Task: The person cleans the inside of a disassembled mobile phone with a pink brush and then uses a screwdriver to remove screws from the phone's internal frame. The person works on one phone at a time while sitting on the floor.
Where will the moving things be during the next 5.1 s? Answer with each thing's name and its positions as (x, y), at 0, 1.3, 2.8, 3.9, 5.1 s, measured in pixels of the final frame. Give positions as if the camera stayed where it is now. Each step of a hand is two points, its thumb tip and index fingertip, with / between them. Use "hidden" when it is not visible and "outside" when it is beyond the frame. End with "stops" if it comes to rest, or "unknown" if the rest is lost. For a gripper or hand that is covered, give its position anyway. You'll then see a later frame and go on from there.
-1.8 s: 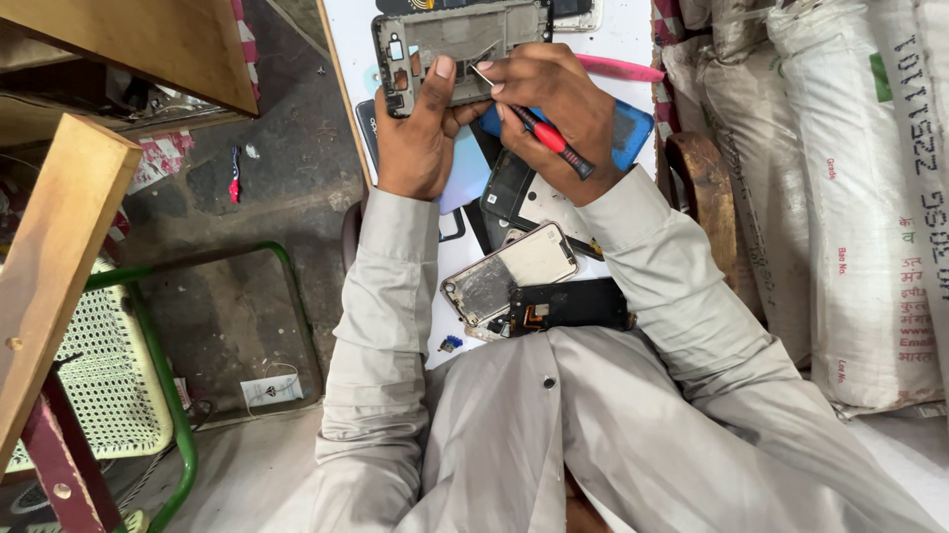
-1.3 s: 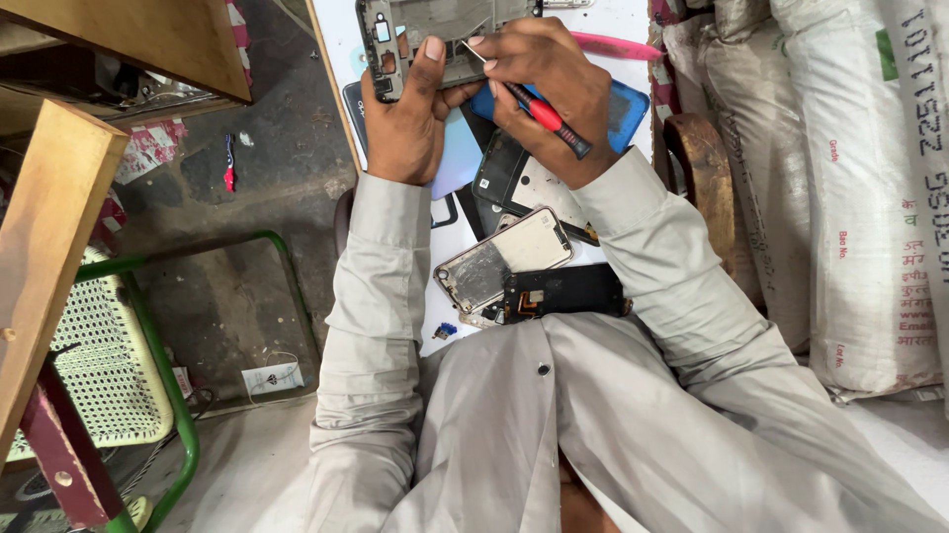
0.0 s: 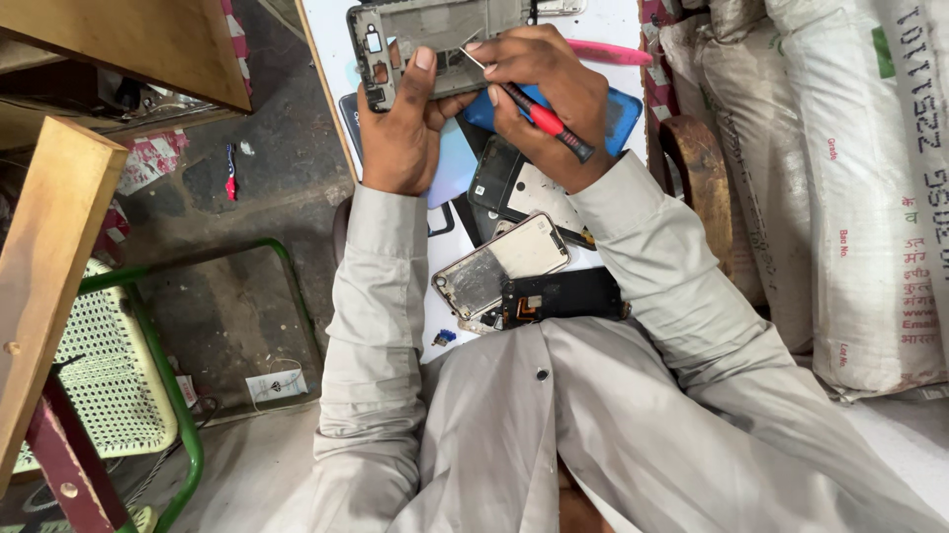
gray phone internal frame: (442, 46) (450, 50) (453, 62) (469, 46) (450, 24)
red and black screwdriver: (541, 116) (539, 118) (557, 140) (567, 117) (553, 83)
left hand: (418, 58)/(430, 38) (429, 59)/(440, 44) (377, 88)/(440, 67) (438, 65)/(450, 59) (426, 37)/(432, 21)
right hand: (493, 84)/(494, 71) (493, 86)/(496, 76) (505, 108)/(505, 91) (514, 89)/(518, 75) (502, 59)/(504, 51)

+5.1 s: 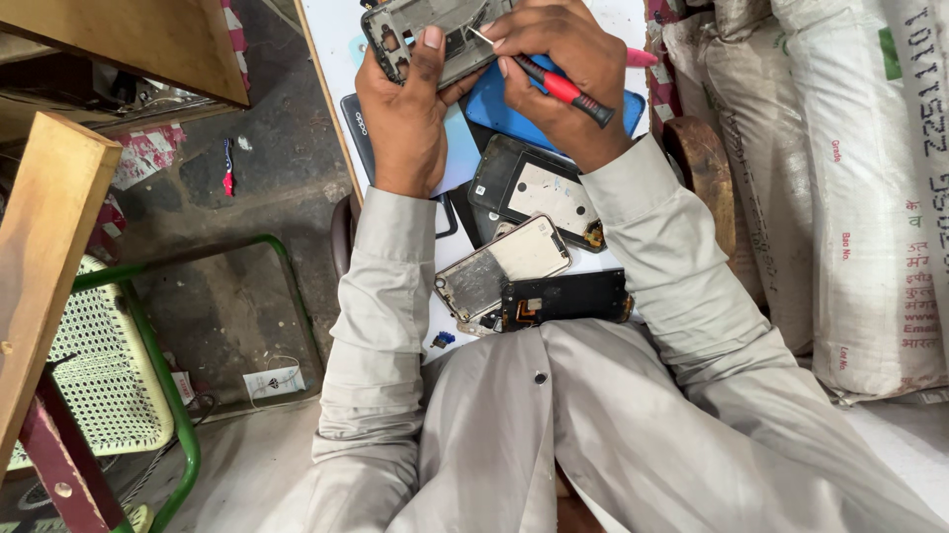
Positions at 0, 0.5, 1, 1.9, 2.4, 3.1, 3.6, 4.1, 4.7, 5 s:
red and black screwdriver: (556, 83) (553, 84) (554, 85) (561, 82) (566, 76) (568, 72) (574, 72) (572, 75) (568, 78) (561, 88)
left hand: (427, 34)/(433, 18) (419, 40)/(424, 21) (426, 40)/(429, 21) (426, 46)/(433, 29) (431, 43)/(436, 27) (433, 37)/(439, 22) (434, 42)/(440, 27) stops
right hand: (504, 57)/(506, 49) (507, 58)/(508, 46) (509, 50)/(512, 43) (515, 49)/(520, 40) (516, 48)/(521, 40) (517, 45)/(522, 31) (521, 46)/(522, 35) (520, 51)/(524, 38) (516, 61)/(519, 45) (512, 66)/(513, 52)

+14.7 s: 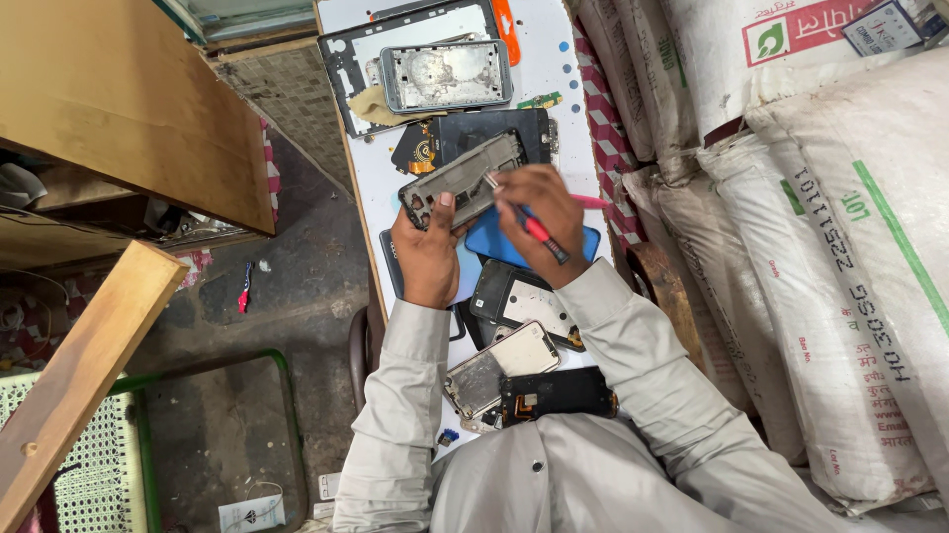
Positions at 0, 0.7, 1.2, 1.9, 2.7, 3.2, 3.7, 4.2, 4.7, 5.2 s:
red and black screwdriver: (534, 228) (526, 242) (528, 235) (536, 226) (521, 251) (523, 250) (532, 252) stops
left hand: (444, 197)/(445, 185) (442, 198)/(435, 189) (440, 198)/(433, 192) (442, 208)/(436, 184) (414, 210)/(434, 179) (414, 207)/(437, 183) (415, 204)/(437, 179) (414, 203)/(435, 175) (420, 204)/(440, 178) (423, 201)/(440, 175)
right hand: (498, 206)/(501, 198) (496, 214)/(497, 205) (501, 204)/(502, 196) (499, 202)/(502, 190) (487, 221)/(487, 214) (489, 220)/(488, 213) (499, 224)/(499, 215) stops

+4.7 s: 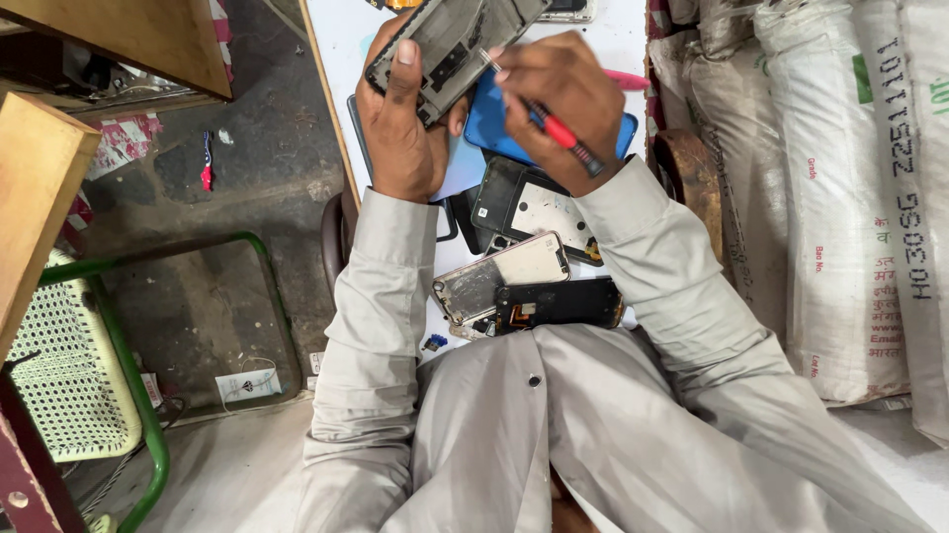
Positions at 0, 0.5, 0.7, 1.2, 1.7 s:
left hand: (401, 55)/(429, 19) (406, 51)/(429, 15) (431, 51)/(432, 18) stops

